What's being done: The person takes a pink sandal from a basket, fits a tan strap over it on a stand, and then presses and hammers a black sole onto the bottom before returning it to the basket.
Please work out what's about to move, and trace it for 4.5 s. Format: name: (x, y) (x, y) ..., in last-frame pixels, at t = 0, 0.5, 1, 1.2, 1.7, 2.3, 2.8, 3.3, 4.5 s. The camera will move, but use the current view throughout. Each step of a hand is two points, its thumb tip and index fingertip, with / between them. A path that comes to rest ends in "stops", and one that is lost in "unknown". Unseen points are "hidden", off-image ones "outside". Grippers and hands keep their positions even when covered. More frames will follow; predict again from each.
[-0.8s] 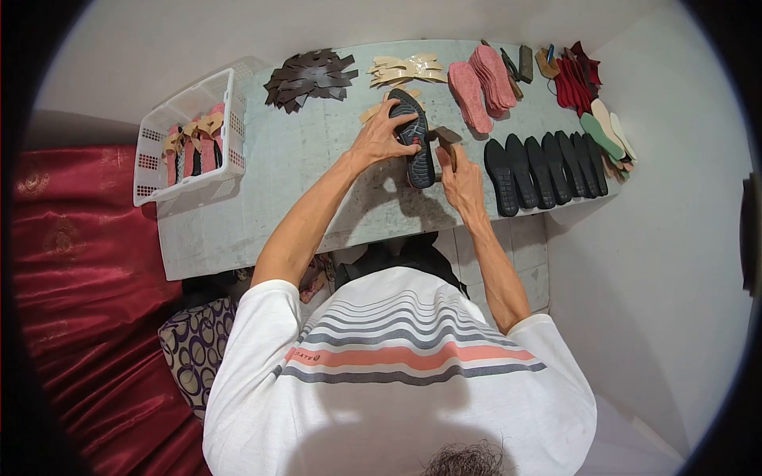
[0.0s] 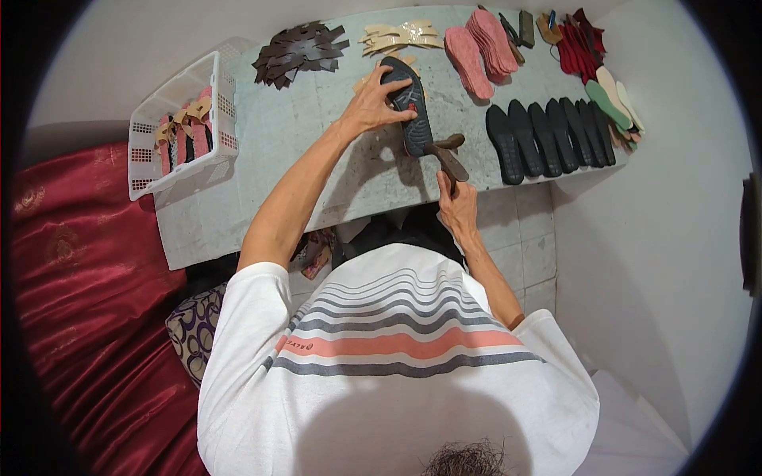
pink sandal with tan strap and black sole: (408, 107) (410, 106) (410, 105) (409, 105) (410, 101) (407, 99) (406, 97) (398, 92) (398, 84)
hammer with wooden handle: (450, 168) (421, 149) (478, 166) (477, 159) (483, 156) stops
left hand: (414, 119)/(407, 82) (415, 120)/(408, 82) (414, 118)/(410, 81) (412, 118)/(409, 81) (416, 117)/(410, 82) (424, 115)/(412, 83) (434, 127)/(413, 87) (417, 123)/(402, 88) (395, 103)/(409, 85)
right hand: (439, 173)/(445, 176) (413, 158)/(423, 156) (473, 177)/(482, 167) (475, 169)/(484, 157) (452, 84)/(450, 80) (397, 70)/(384, 59) (398, 70)/(383, 51) (398, 65)/(382, 45) (392, 26)/(376, 22)

